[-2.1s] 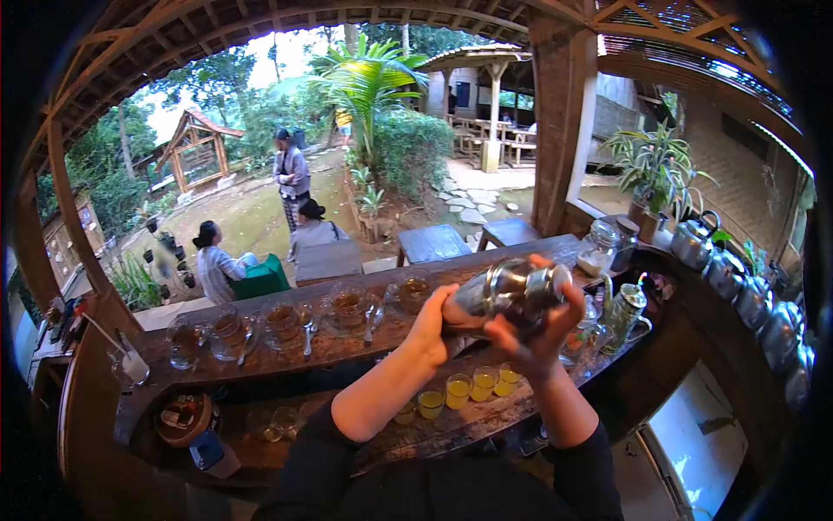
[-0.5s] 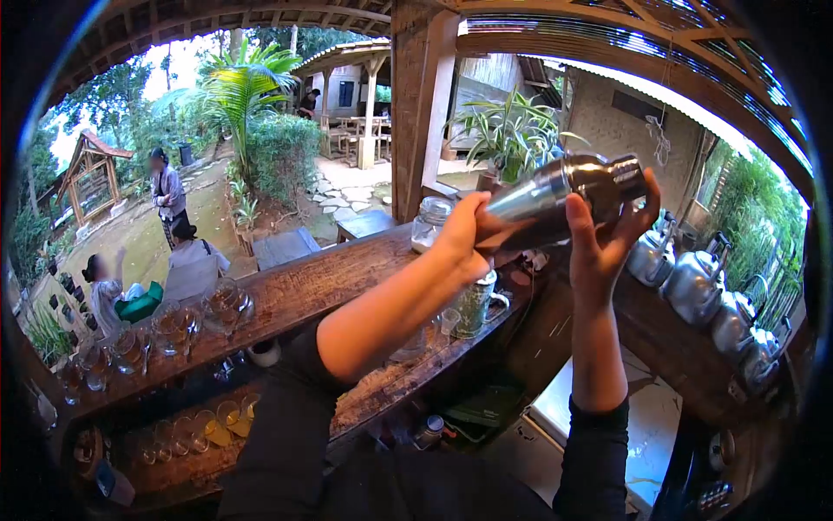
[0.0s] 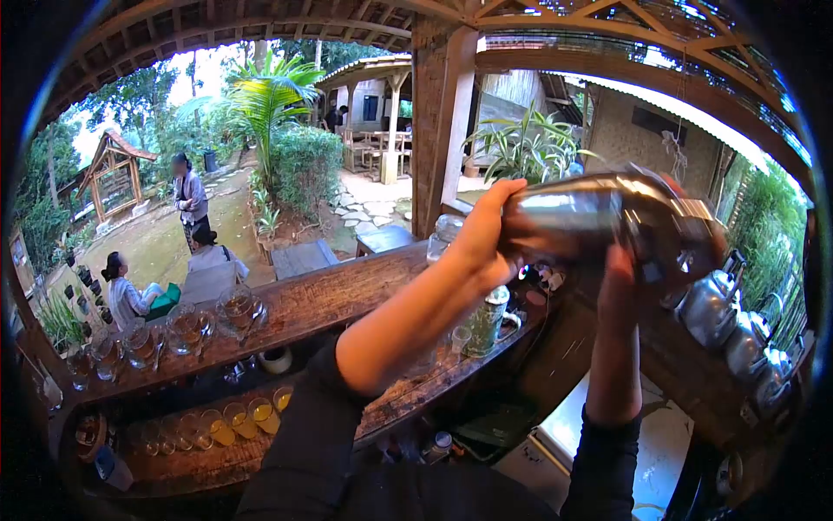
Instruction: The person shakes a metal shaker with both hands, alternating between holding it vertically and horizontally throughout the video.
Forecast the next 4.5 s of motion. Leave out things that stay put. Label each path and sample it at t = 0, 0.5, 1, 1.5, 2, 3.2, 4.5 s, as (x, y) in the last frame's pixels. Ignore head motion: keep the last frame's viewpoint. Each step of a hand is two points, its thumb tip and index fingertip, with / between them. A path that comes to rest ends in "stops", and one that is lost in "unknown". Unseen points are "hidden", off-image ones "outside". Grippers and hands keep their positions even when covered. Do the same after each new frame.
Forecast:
stainless steel cocktail shaker: (605, 224) (604, 298) (557, 243) (451, 237) (448, 195) (224, 352) (74, 380)
left hand: (510, 185)/(536, 195) (503, 165)/(534, 173) (427, 141)/(477, 148) (377, 194)/(420, 207) (408, 193)/(441, 209) (216, 319)/(231, 306) (83, 344)/(87, 337)
right hand: (614, 243)/(664, 198) (643, 283)/(670, 200) (494, 196)/(617, 86) (399, 257)/(492, 136) (454, 192)/(562, 137) (218, 411)/(183, 368) unknown

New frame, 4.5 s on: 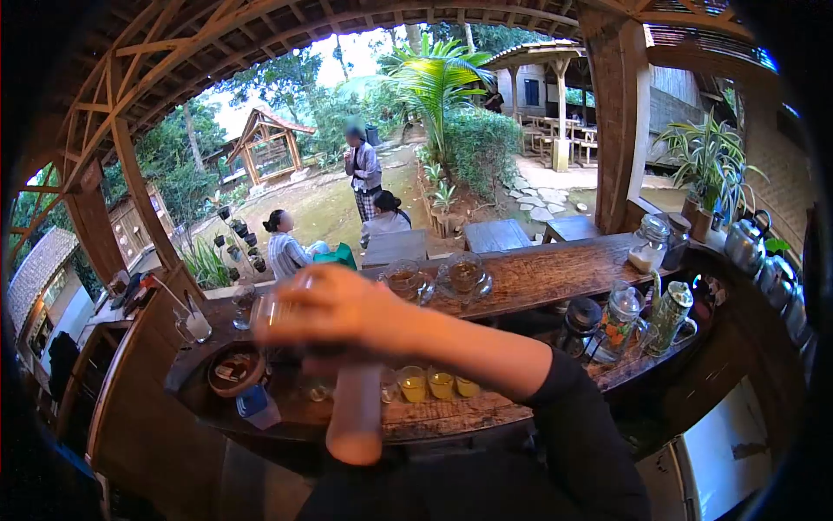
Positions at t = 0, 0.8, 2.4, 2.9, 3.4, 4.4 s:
stainless steel cocktail shaker: (306, 326) (469, 328) (591, 280) (721, 277) (771, 305) (760, 226)
left hand: (311, 288)/(325, 280) (446, 299)/(466, 284) (543, 286)/(568, 294) (667, 256)/(682, 264) (733, 239)/(740, 244) (714, 206)/(729, 222)
right hand: (312, 364)/(271, 340) (519, 369)/(526, 335) (592, 319)/(655, 241) (732, 306)/(773, 253) (790, 338)/(798, 271) (781, 223)/(804, 201)

